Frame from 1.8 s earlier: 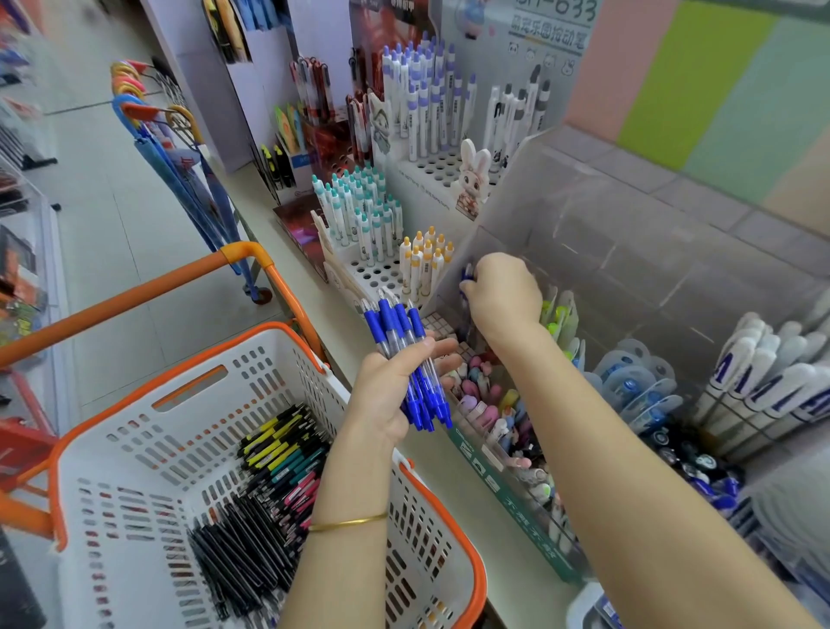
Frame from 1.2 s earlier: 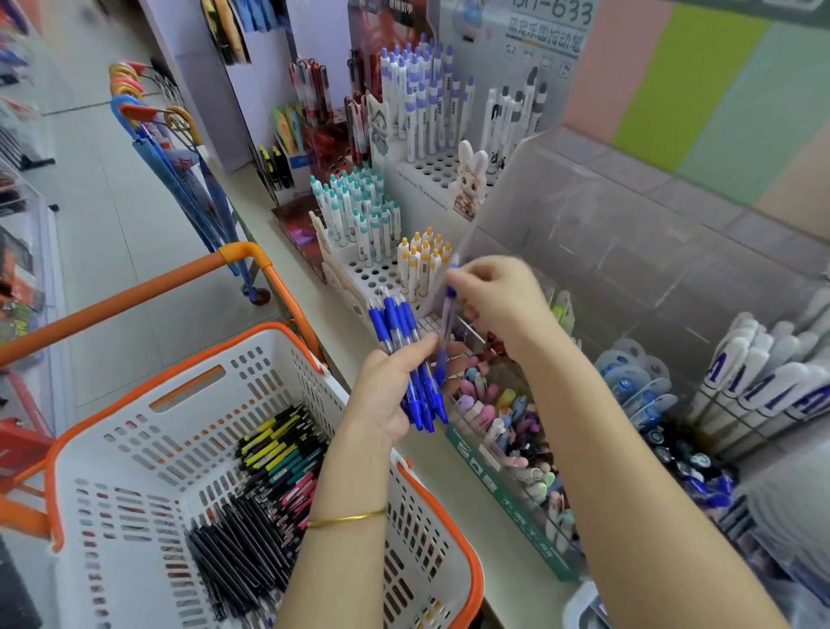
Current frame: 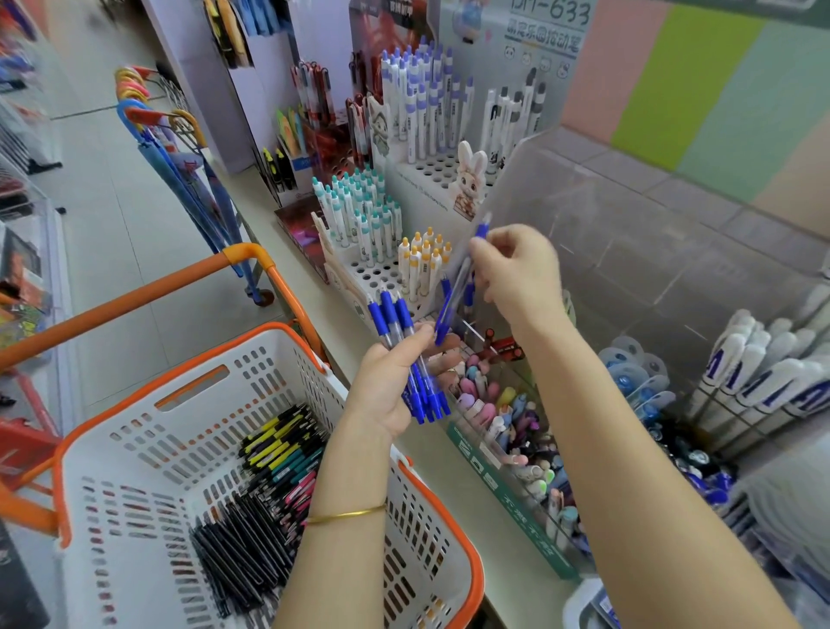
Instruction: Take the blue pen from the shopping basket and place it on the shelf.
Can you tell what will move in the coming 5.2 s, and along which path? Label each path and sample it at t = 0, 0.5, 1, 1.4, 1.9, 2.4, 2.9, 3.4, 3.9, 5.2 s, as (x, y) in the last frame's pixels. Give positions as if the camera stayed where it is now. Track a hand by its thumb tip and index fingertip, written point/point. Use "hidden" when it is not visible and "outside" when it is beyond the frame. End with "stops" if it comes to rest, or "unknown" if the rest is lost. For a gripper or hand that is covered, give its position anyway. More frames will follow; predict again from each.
bunch of blue pens: (410, 358) (413, 356) (418, 357) (406, 359) (418, 353) (422, 350) (418, 359) (426, 355) (421, 366) (421, 359)
blue pen: hidden hidden (444, 357) (493, 256) (479, 287) hidden hidden hidden hidden hidden
blue pen: hidden hidden hidden hidden hidden (450, 329) (473, 286) hidden hidden hidden
blue pen: hidden hidden hidden hidden hidden hidden hidden (445, 344) (483, 277) hidden
left hand: (432, 328)/(442, 324) (437, 337)/(445, 326) (449, 343)/(460, 335) (431, 335)/(441, 338) (437, 332)/(435, 334) (446, 320)/(466, 323) (438, 333)/(452, 333) (452, 333)/(471, 327) (445, 339)/(445, 342) (429, 349)/(443, 338)
right hand: (476, 234)/(473, 240) (484, 288)/(479, 289) (433, 299)/(440, 321) (503, 219)/(497, 227) (485, 290)/(483, 289) (437, 279)/(436, 293) (473, 284)/(478, 292) (433, 290)/(437, 312) (494, 237)/(496, 240) (483, 296)/(481, 297)

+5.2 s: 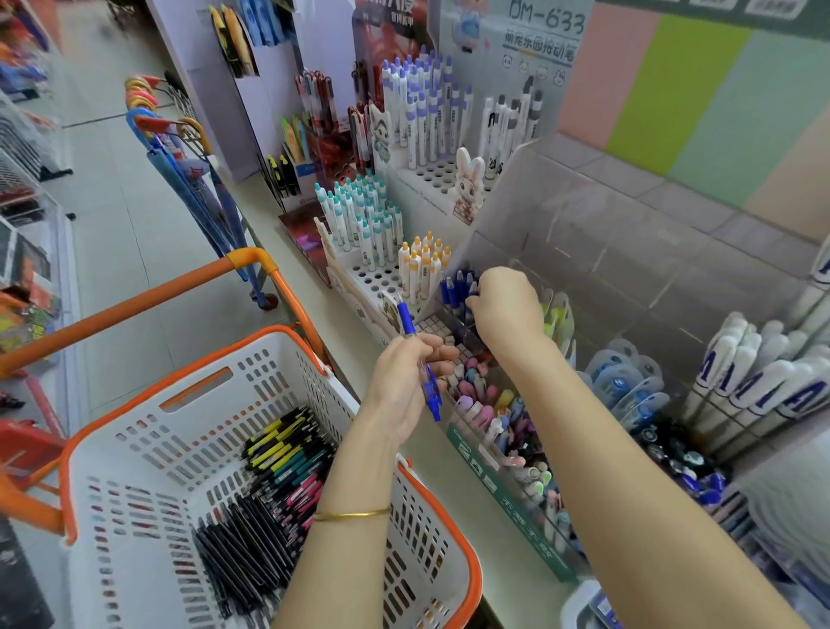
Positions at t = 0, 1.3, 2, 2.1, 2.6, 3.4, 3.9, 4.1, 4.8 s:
bunch of blue pens: hidden hidden outside outside (323, 622) (309, 625) (309, 619) (322, 624) (318, 466)
left hand: (428, 350)/(441, 340) (439, 360)/(440, 335) (359, 472)/(361, 455) (330, 532)/(335, 520) (339, 576)/outside (336, 619)/outside (330, 628)/outside (337, 610)/(321, 614) (375, 452)/(356, 426)
right hand: (481, 299)/(480, 300) (481, 252)/(487, 257) (346, 433)/(342, 428) (317, 491)/(314, 492) (355, 530)/(341, 544) (351, 514)/(340, 518) (351, 516)/(340, 522) (350, 517)/(341, 525) (354, 445)/(327, 429)

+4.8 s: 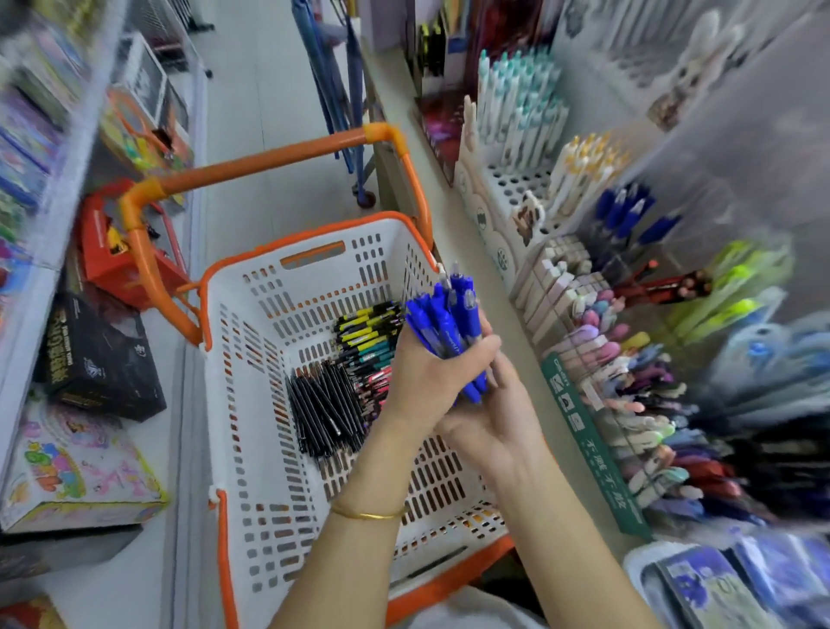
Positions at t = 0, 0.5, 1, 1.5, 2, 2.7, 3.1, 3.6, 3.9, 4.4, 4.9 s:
bunch of blue pens: (449, 335) (499, 321) (486, 321) (481, 363) (469, 362) (437, 342) (459, 354) (477, 362) (470, 358) (447, 346) (460, 345)
blue pen: hidden hidden hidden hidden (511, 339) (451, 307) hidden hidden hidden hidden hidden
blue pen: hidden hidden hidden hidden hidden hidden hidden (490, 334) (506, 299) (462, 314) hidden
left hand: (497, 344)/(488, 312) (526, 345)/(531, 311) (522, 331)/(507, 303) (526, 373)/(525, 353) (502, 360)/(504, 342) (459, 319)/(458, 290) (490, 331)/(487, 312) (518, 337)/(514, 327) (489, 321)/(492, 331) (467, 313)/(471, 299) (458, 316)/(485, 308)
right hand: (472, 332)/(448, 309) (504, 318)/(516, 310) (490, 341)/(471, 328) (508, 297)/(483, 268) (528, 292)/(517, 280) (496, 339)/(493, 338) (460, 306)/(453, 279) (487, 299)/(488, 289) (552, 266)/(549, 263) (485, 335)/(480, 327) (438, 308)/(443, 286)

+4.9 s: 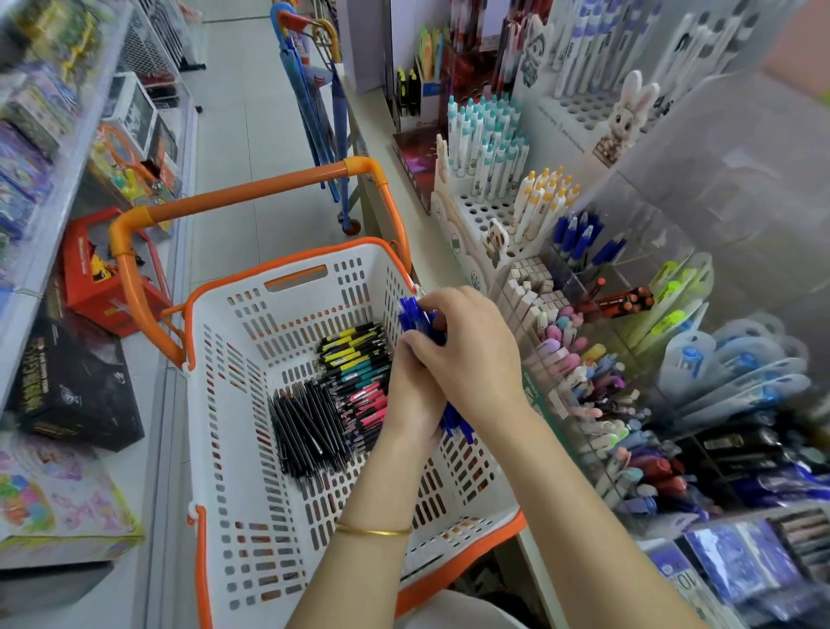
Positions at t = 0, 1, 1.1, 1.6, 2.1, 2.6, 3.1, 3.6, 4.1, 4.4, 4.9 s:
bunch of blue pens: (428, 357) (420, 354) (419, 356) (452, 372) (439, 364) (429, 363) (456, 380) (458, 385) (438, 368) (417, 350) (428, 332)
blue pen: hidden hidden hidden (440, 321) (468, 305) hidden hidden hidden hidden hidden hidden
blue pen: hidden hidden hidden hidden hidden hidden hidden (449, 316) (458, 270) (435, 313) hidden
left hand: (429, 332)/(453, 324) (445, 329)/(449, 321) (448, 330)/(447, 327) (483, 360)/(477, 341) (460, 337)/(459, 330) (454, 331)/(444, 325) (488, 361)/(481, 343) (494, 380)/(487, 365) (465, 348)/(457, 336) (441, 328)/(426, 308) (462, 330)/(432, 304)
right hand: (408, 324)/(413, 304) (457, 343)/(453, 334) (458, 346)/(448, 341) (428, 277)/(431, 271) (497, 309)/(500, 300) (470, 343)/(455, 337) (429, 298)/(411, 297) (453, 244)/(446, 252) (520, 267)/(504, 271) (502, 328)/(489, 336) (464, 340)/(424, 338)

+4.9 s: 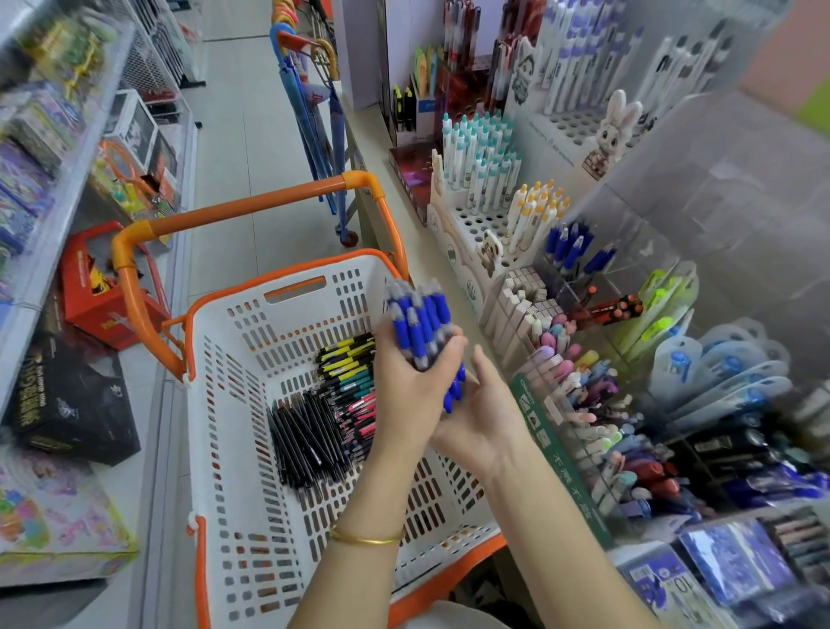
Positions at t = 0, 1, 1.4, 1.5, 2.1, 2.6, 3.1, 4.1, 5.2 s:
bunch of blue pens: (425, 340) (479, 325) (537, 335) (536, 318) (571, 225) (594, 215) (578, 218) (582, 215) (594, 218)
blue pen: hidden hidden (568, 311) (596, 291) (661, 172) (649, 192) hidden hidden hidden
blue pen: hidden hidden hidden hidden hidden (616, 213) (697, 135) hidden hidden
left hand: (458, 338)/(429, 312) (511, 325)/(508, 305) (593, 334)/(574, 308) (585, 312)/(573, 305) (600, 219)/(601, 215) (626, 212)/(631, 205) (610, 210)/(605, 209) (626, 198)/(623, 202) (631, 203)/(642, 198)
right hand: (461, 347)/(422, 346) (529, 335)/(508, 314) (567, 292)/(571, 295) (601, 260)/(602, 264) (679, 148)/(686, 152) (658, 163)/(640, 184) (718, 103)/(694, 125) (689, 128)/(677, 141) (644, 160)/(634, 175)

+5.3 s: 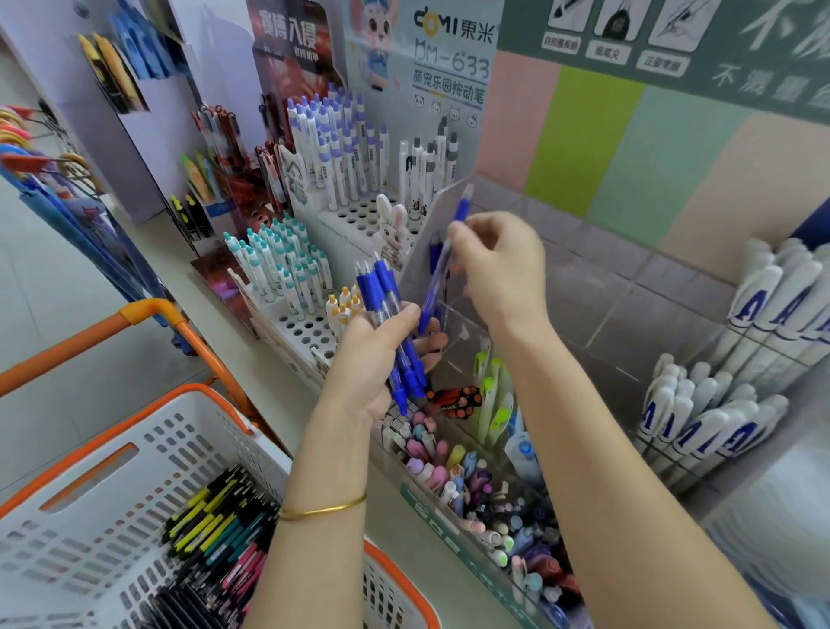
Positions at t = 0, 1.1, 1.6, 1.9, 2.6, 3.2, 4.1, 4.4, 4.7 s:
blue pen: hidden (460, 250) (441, 277) hidden hidden hidden hidden hidden hidden
blue pen: hidden hidden (403, 318) (410, 317) (452, 263) hidden hidden hidden hidden
blue pen: hidden hidden hidden hidden (410, 326) (421, 320) (445, 281) hidden hidden
blue pen: hidden hidden hidden hidden hidden hidden (408, 342) (422, 343) (474, 241)
left hand: (417, 306)/(419, 303) (415, 315)/(413, 316) (404, 305)/(411, 303) (408, 300)/(423, 304) (417, 309)/(426, 311) (422, 304)/(442, 309) (413, 314)/(429, 311) (434, 305)/(454, 319) (408, 305)/(420, 311)
right hand: (455, 224)/(450, 232) (473, 207)/(460, 225) (433, 267)/(449, 268) (435, 252)/(444, 279) (455, 240)/(455, 244) (420, 269)/(425, 291) (449, 266)/(458, 279) (416, 282)/(414, 298) (501, 196)/(497, 201)

